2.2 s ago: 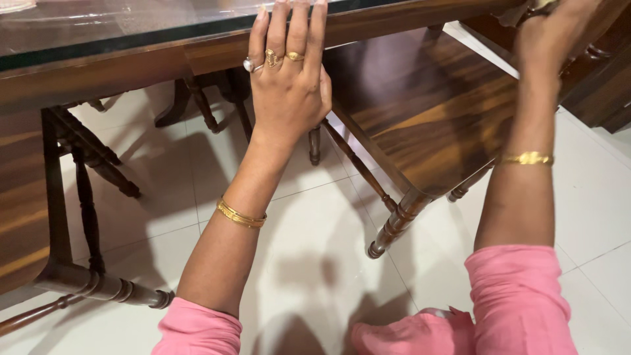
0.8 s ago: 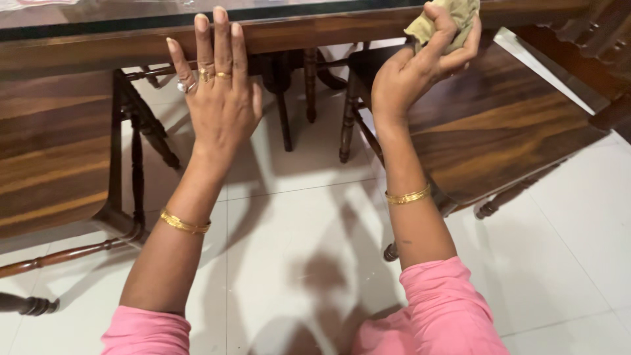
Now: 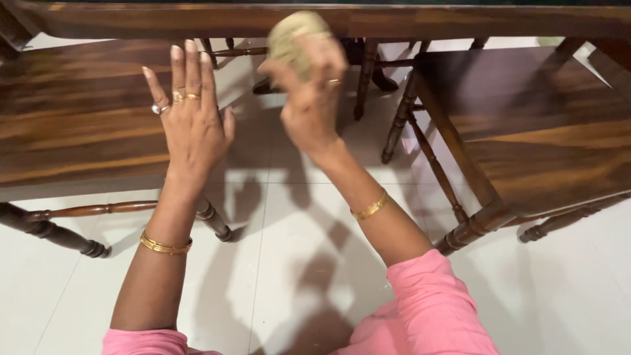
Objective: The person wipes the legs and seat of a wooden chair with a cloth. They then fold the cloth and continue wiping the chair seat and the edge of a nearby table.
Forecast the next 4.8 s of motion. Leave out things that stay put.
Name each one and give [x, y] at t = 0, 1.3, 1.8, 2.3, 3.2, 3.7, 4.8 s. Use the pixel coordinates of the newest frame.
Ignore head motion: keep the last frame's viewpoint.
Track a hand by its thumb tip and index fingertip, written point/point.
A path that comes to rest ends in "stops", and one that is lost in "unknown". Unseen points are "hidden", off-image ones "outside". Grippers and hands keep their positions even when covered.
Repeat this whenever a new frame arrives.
olive-green cloth: [299, 43] [237, 18] [147, 10] [215, 17] [320, 28] [111, 18] [450, 36]
left hand: [229, 109]/[202, 59] [173, 105]/[110, 45] [161, 108]/[96, 51] [167, 98]/[88, 50] [169, 99]/[104, 45] [117, 88]/[59, 40] [207, 104]/[172, 46]
right hand: [300, 83]/[269, 66] [264, 48]/outside [166, 31]/outside unknown

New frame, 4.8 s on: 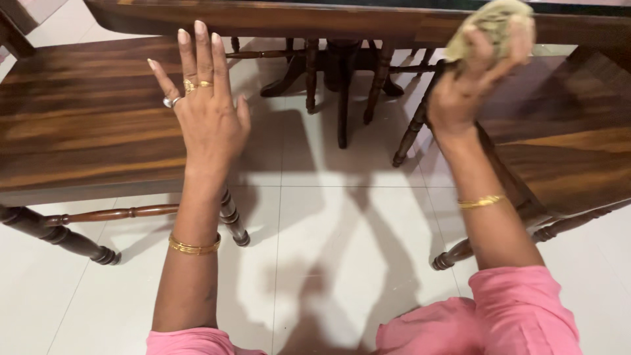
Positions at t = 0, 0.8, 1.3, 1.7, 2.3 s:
olive-green cloth: [489, 30] [177, 29] [353, 40] [482, 43] [565, 30]
left hand: [241, 97]/[214, 35] [190, 98]/[127, 37] [255, 97]/[225, 42] [282, 95]/[269, 42] [286, 97]/[273, 43]
right hand: [465, 53]/[463, 29] [207, 47]/[171, 37] [355, 59]/[335, 54] [470, 71]/[459, 65] [545, 57]/[575, 6]

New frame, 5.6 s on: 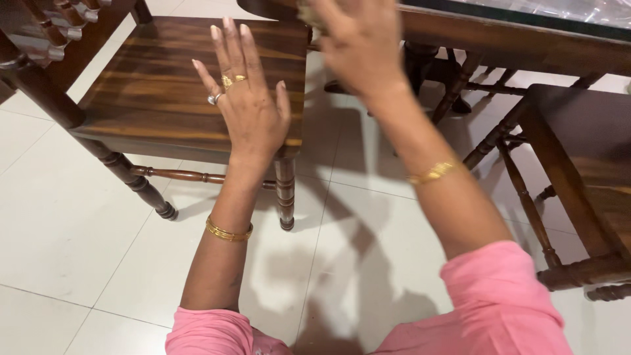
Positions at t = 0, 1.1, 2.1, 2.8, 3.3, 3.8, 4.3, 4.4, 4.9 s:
left hand: [281, 84]/[239, 33] [405, 118]/[419, 67] [541, 62]/[591, 6] [521, 69]/[574, 7] [520, 70]/[567, 7] [513, 67]/[560, 3] [584, 63]/outside outside outside

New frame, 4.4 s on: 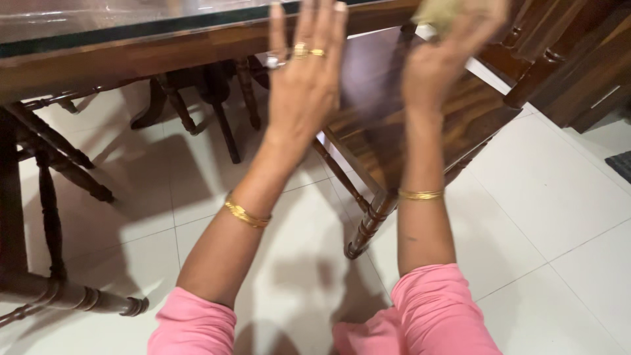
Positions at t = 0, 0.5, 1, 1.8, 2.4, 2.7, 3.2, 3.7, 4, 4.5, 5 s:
olive-green cloth: [442, 12] [455, 16] [489, 32] [453, 49] [449, 57] [448, 64] [464, 43] [472, 14] [450, 13] [299, 77] [341, 14]
left hand: [315, 57]/[327, 4] [327, 47]/[360, 2] [323, 38]/outside [338, 35]/outside [333, 48]/outside [338, 45]/outside [326, 52]/outside [298, 86]/[304, 47] [291, 90]/[303, 56] [259, 84]/[268, 41] [238, 82]/[238, 45]
right hand: [440, 48]/outside [459, 54]/outside [474, 55]/[516, 6] [446, 64]/[468, 23] [445, 72]/[459, 32] [444, 75]/[458, 37] [462, 53]/[480, 24] [455, 31]/outside [429, 43]/outside [325, 109]/[299, 68] [352, 61]/[330, 5]

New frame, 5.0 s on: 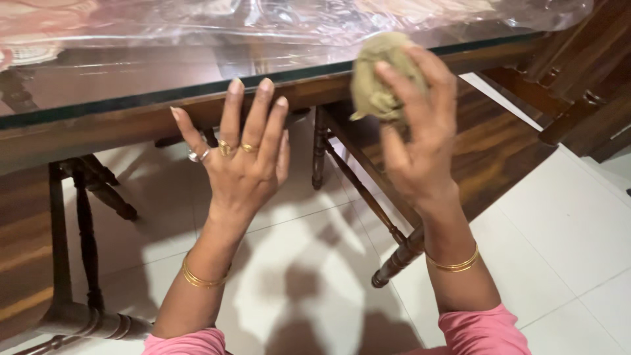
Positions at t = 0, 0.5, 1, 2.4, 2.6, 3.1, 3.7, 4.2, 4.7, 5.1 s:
olive-green cloth: [385, 76] [323, 88] [408, 76] [409, 193] [465, 143] [431, 181] [451, 198] [518, 144] [423, 179] [345, 107]
left hand: [277, 128]/[281, 97] [278, 139]/[285, 119] [279, 140]/[287, 124] [399, 194]/[402, 159] [387, 185]/[387, 157] [385, 209]/[390, 175] [390, 210]/[395, 176] [394, 215]/[401, 175] [348, 216]/[353, 177] [327, 208]/[331, 167]
right hand: [391, 116]/[376, 70] [333, 118]/[306, 85] [414, 104]/[394, 75] [415, 192]/[410, 167] [456, 160]/[460, 138] [437, 196]/[427, 184] [448, 215]/[447, 202] [507, 153]/[511, 141] [421, 198]/[413, 180] [339, 118]/[339, 97]

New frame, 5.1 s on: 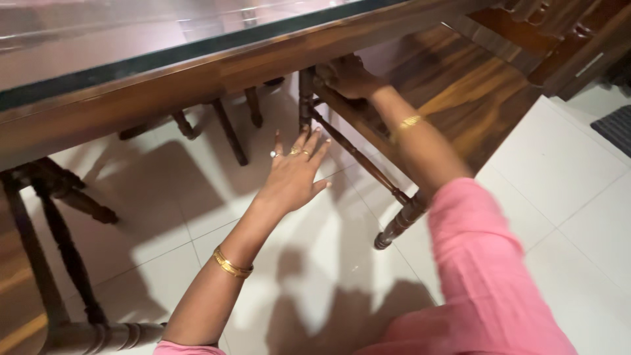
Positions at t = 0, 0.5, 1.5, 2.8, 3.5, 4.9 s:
olive-green cloth: [330, 71] [327, 82] [434, 183] [468, 106] [428, 178] [476, 129]
left hand: [327, 184]/[326, 140] [325, 151]/[331, 116] [405, 187]/[411, 156] [436, 247]/[446, 162] [444, 223]/[444, 158] [449, 216]/[456, 168]
right hand: [326, 84]/[322, 59] [325, 88]/[322, 68] [436, 206]/[425, 190] [452, 119]/[457, 103] [419, 193]/[415, 174] [472, 144]/[467, 128]

